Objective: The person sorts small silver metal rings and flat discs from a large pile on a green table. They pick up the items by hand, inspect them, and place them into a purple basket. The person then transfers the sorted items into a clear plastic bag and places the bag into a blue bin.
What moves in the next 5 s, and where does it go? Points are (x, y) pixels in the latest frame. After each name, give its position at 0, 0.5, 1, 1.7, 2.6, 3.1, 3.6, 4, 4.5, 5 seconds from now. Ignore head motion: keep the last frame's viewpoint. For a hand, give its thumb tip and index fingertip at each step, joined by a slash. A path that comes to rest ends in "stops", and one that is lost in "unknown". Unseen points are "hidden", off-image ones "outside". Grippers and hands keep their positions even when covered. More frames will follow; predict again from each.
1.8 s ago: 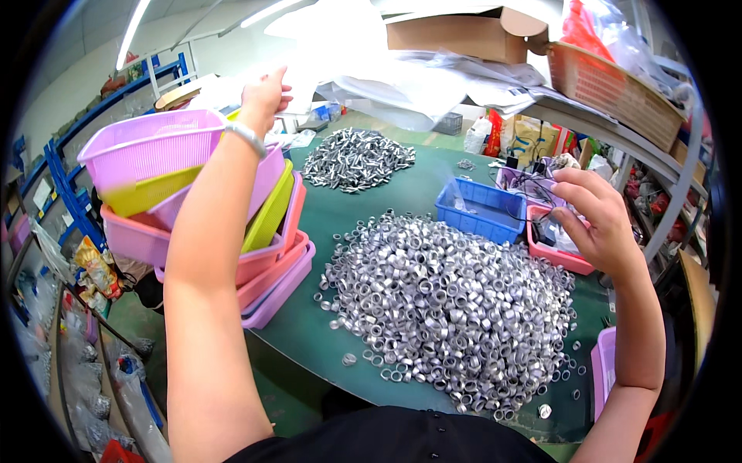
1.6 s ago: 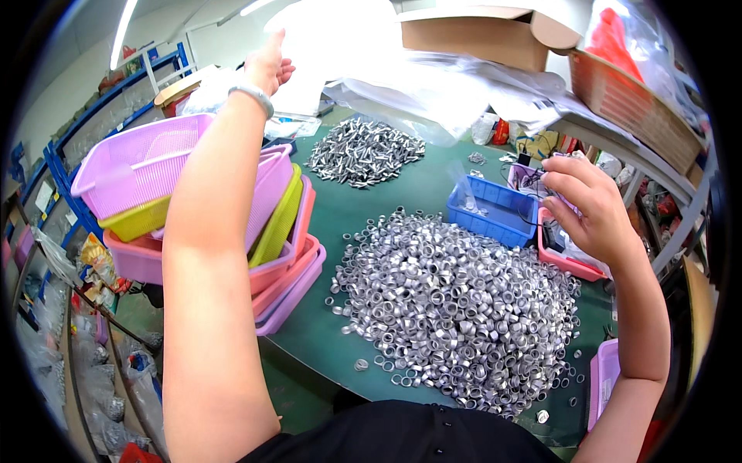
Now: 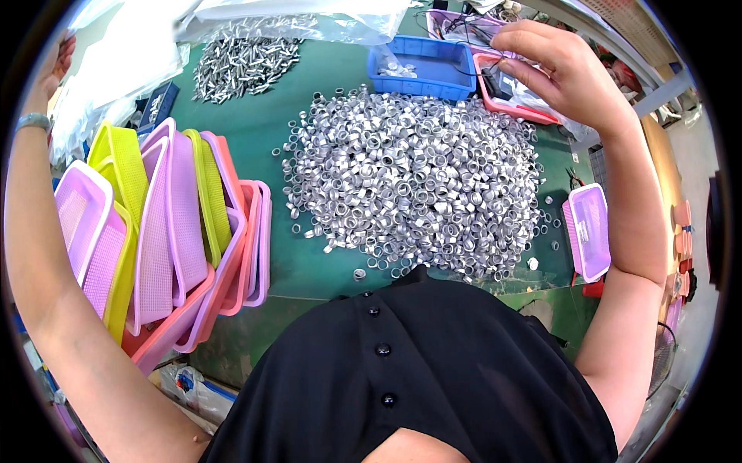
right hand: (512, 62)/(503, 46) (431, 98)/(414, 89) (307, 188)/(290, 190) (340, 287)/(325, 287) (257, 386)/(259, 383) (225, 347)/(229, 347) (251, 339)/(255, 335) (250, 317)/(255, 314) (187, 305)/(192, 304) (194, 303)/(198, 301)

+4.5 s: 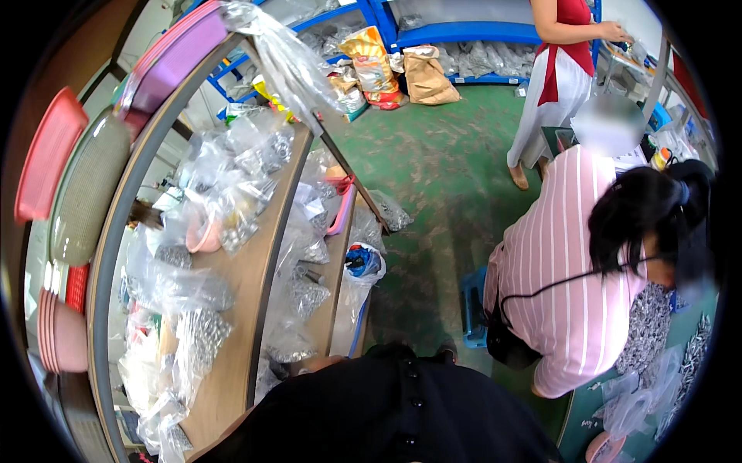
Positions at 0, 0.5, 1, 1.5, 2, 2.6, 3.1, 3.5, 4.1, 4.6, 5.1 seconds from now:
white woven sack: hidden (348, 66) (348, 66) (348, 66) (348, 66) (345, 68) (336, 66) (326, 64) (325, 63) (311, 56) (306, 50)
left hand: (342, 366)/(344, 362) (398, 212)/(397, 215) (408, 130)/(406, 135) (345, 156)/(346, 160) (308, 116)/(309, 120) (307, 126)/(310, 131) (297, 118)/(298, 123) (294, 106)/(296, 111) (315, 80)/(316, 84) (293, 60)/(297, 60) (284, 56)/(286, 56)
right hand: (512, 339)/(511, 341) (509, 339)/(510, 342) (512, 241)/(514, 243) (488, 149)/(489, 151) (398, 90)/(398, 93) (350, 72)/(356, 67) (341, 78)/(343, 76) (326, 80)/(325, 78) (316, 74)/(313, 74) (331, 70)/(330, 67) (325, 41)/(326, 41)

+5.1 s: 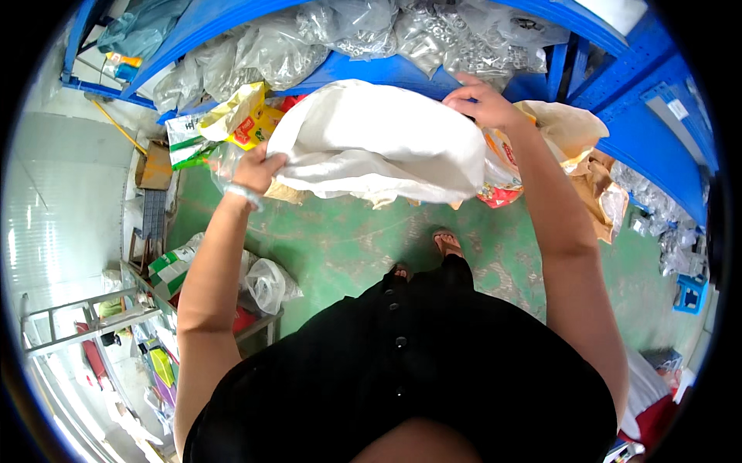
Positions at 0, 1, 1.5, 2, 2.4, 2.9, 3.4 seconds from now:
white woven sack: (377, 141) (426, 191) (537, 158) (604, 169) (623, 184) (606, 238) (587, 335)
left hand: (284, 158)/(287, 147) (364, 46)/(379, 50) (402, 195)/(395, 171) (471, 178)/(473, 160) (492, 165)/(488, 160) (490, 154)/(488, 146) (522, 197)/(520, 184)
right hand: (452, 105)/(448, 99) (472, 124)/(522, 109) unknown

